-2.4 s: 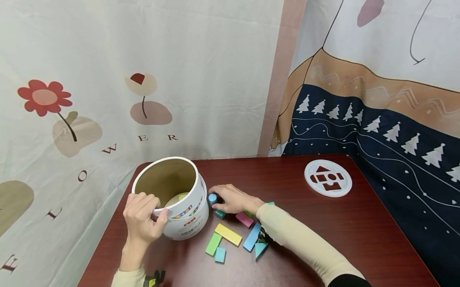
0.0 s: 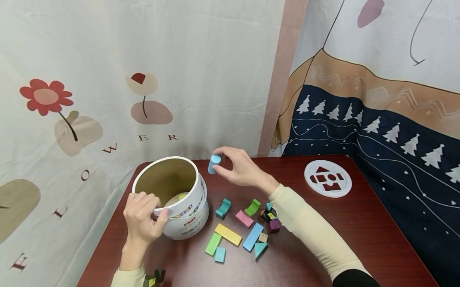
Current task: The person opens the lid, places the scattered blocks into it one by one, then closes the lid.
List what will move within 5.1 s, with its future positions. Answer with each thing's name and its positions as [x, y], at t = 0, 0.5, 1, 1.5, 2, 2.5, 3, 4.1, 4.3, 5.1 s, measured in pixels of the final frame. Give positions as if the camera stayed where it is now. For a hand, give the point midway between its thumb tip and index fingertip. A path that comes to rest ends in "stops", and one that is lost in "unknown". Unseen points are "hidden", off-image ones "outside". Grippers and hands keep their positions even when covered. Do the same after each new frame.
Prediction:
light blue cylinder block: [214, 164] [198, 157] [181, 161] [175, 169] [176, 176] hidden hidden hidden hidden hidden
right hand: [206, 164] [190, 158] [172, 161] [166, 169] [165, 171] [163, 171] [161, 171] [182, 175] [190, 177] [232, 191]

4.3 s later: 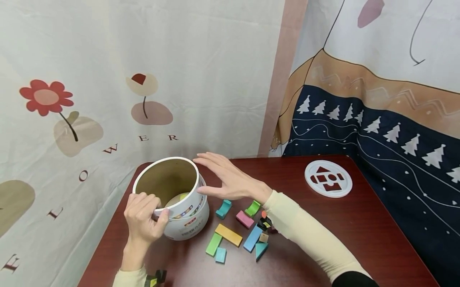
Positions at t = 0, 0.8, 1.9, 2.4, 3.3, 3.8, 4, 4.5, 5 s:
teal rectangular block: hidden [274, 212] [274, 212] [274, 212] [274, 209] [273, 206] [270, 201] [260, 190] [245, 178]
right hand: [191, 177] [233, 192] [268, 208] [267, 213] [268, 211] [266, 207] [263, 202] [253, 192] [239, 179]

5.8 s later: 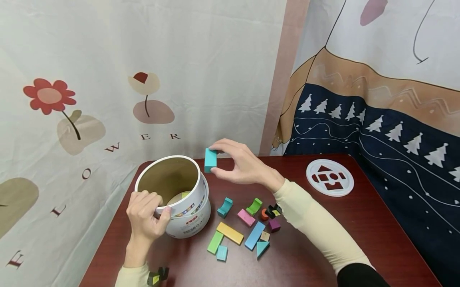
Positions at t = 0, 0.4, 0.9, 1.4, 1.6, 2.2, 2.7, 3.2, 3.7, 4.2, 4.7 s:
teal rectangular block: [211, 160] [192, 159] [174, 165] [172, 170] [172, 170] hidden hidden hidden hidden hidden hidden
right hand: [205, 161] [186, 160] [169, 166] [166, 170] [165, 170] [162, 171] [162, 171] [172, 170] [195, 175] [223, 187] [246, 198]

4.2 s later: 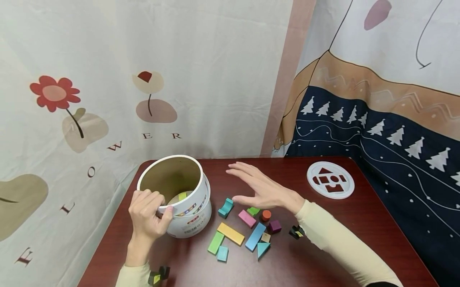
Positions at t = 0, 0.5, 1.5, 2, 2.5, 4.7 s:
orange cylinder block: [266, 215] [266, 215] [266, 215] [267, 214] [267, 216] [228, 175]
right hand: [225, 187] [247, 199] [258, 216] [257, 217] [258, 217] [219, 176]

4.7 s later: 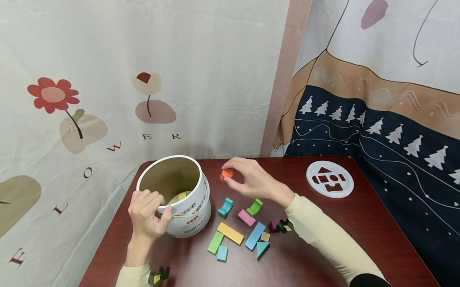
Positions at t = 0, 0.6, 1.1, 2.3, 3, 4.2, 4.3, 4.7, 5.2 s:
orange cylinder block: [226, 175] [197, 167] [179, 169] hidden hidden hidden hidden hidden hidden
right hand: [218, 176] [188, 168] [170, 170] [161, 174] [161, 173] [224, 180] [229, 183] [250, 197] [261, 213]

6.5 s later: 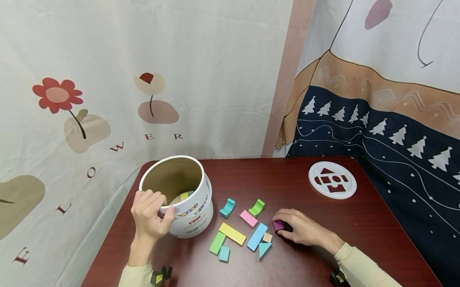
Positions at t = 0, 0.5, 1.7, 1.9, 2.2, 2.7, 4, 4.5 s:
purple cube block: [278, 226] [278, 226] [254, 190] [246, 185] [235, 179] [213, 174] [176, 175] hidden
right hand: [269, 228] [269, 228] [244, 194] [236, 189] [225, 183] [203, 178] [164, 179] [164, 175]

